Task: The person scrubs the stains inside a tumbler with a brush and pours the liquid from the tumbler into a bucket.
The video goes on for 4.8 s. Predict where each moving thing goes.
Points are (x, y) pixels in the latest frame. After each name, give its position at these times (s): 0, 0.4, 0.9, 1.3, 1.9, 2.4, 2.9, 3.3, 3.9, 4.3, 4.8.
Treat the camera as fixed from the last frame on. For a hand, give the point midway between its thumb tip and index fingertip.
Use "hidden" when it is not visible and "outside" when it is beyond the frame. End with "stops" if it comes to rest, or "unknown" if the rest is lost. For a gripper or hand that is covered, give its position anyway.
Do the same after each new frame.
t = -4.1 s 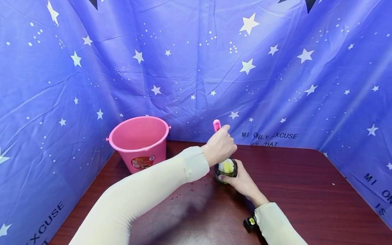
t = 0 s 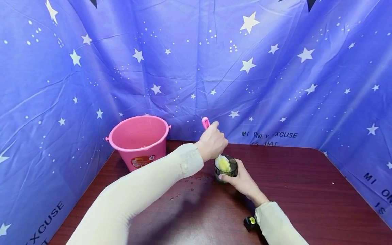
pink-handled sponge brush: (216, 145) (216, 147) (217, 147) (220, 147) (220, 145) (218, 145) (216, 145) (217, 145) (224, 146) (225, 145) (220, 144)
left hand: (226, 147) (226, 150) (228, 150) (230, 150) (229, 147) (227, 145) (224, 146) (226, 148) (235, 147) (237, 145) (230, 144)

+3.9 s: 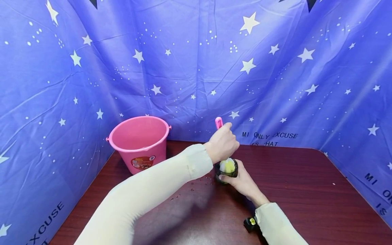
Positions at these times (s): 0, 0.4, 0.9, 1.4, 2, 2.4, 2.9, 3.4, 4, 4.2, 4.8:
pink-handled sponge brush: (224, 146) (225, 146) (220, 145) (215, 145) (214, 146) (214, 145) (213, 146) (212, 146) (209, 147) (209, 147) (207, 149)
left hand: (235, 148) (238, 146) (231, 144) (224, 147) (223, 147) (223, 148) (221, 149) (220, 149) (217, 150) stops

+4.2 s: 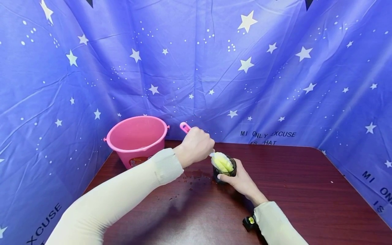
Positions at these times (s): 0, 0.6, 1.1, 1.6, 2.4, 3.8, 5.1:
pink-handled sponge brush: (207, 147) (205, 148) (203, 151) (201, 153) stops
left hand: (214, 150) (213, 150) (210, 153) (208, 154) (207, 156) (207, 155) (204, 153)

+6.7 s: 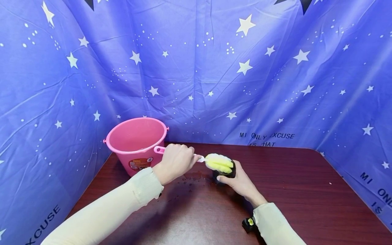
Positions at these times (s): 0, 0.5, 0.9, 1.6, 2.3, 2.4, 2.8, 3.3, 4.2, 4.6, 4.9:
pink-handled sponge brush: (194, 157) (193, 158) (192, 160) (191, 162) (191, 164) (191, 164) (189, 164) (187, 165) (180, 169) (176, 171) (175, 173)
left hand: (199, 158) (197, 159) (195, 161) (194, 164) (193, 166) (193, 166) (191, 167) (188, 168) (181, 173) (178, 175) (176, 177)

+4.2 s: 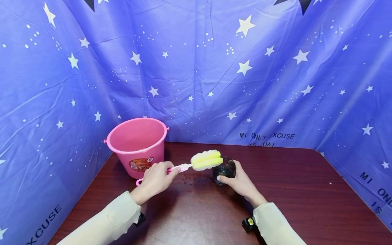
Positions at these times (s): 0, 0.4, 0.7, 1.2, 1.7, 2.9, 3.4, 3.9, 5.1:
pink-handled sponge brush: (180, 169) (177, 171) (175, 173) (172, 176) (171, 179) (170, 184) (169, 185) (169, 186) (168, 189)
left hand: (181, 173) (178, 175) (176, 177) (174, 179) (173, 183) (172, 189) (171, 190) (171, 191) (170, 194)

